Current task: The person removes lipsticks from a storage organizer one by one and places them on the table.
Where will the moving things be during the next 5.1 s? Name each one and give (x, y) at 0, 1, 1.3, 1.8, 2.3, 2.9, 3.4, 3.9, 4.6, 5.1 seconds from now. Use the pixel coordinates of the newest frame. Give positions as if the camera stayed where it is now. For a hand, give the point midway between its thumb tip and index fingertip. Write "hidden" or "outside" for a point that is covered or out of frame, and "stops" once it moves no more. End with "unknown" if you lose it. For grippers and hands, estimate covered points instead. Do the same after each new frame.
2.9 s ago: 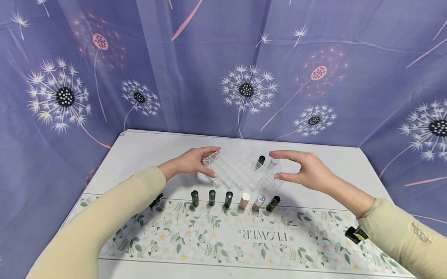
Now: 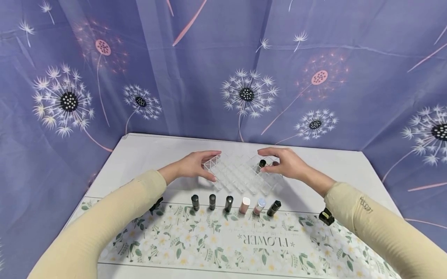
black lipstick with gold band: (261, 167) (260, 167) (260, 167) (263, 163) (267, 160) (277, 164) (286, 173) (290, 184) (289, 200) (287, 207)
right hand: (262, 161) (263, 163) (262, 163) (265, 159) (271, 154) (282, 159) (291, 168) (295, 179) (295, 194) (292, 202)

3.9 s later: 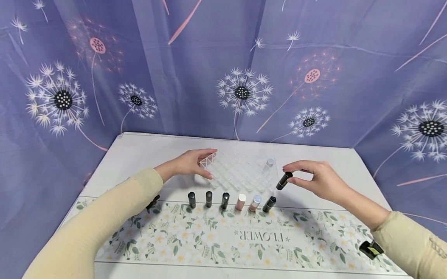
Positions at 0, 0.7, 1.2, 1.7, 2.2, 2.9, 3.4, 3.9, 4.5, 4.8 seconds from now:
black lipstick with gold band: (284, 181) (284, 196) (282, 203) stops
right hand: (289, 175) (289, 190) (287, 198) (286, 200) (286, 201) (290, 193) (288, 181) (284, 166) (277, 156) (275, 155)

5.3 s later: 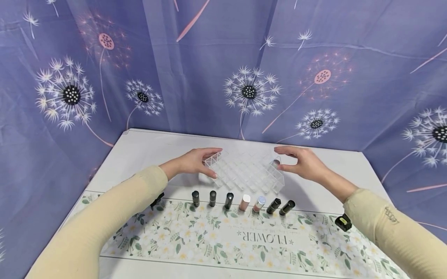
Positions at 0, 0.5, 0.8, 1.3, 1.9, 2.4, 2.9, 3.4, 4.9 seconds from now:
silver lipstick: (274, 166) (274, 166) (274, 166) (273, 165) (274, 166) (274, 164) (276, 160) (278, 158) (298, 175)
right hand: (279, 159) (277, 161) (276, 162) (276, 162) (275, 161) (277, 159) (279, 154) (281, 152) (304, 168)

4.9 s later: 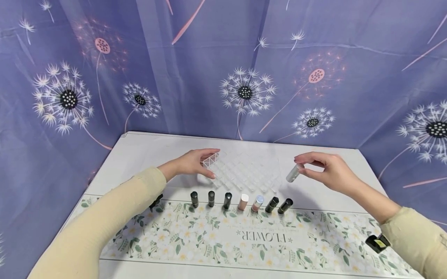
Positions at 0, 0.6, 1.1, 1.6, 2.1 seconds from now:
silver lipstick: (294, 173) (301, 186) (302, 198) (302, 206) (300, 207)
right hand: (300, 166) (307, 180) (309, 192) (308, 200) (306, 203)

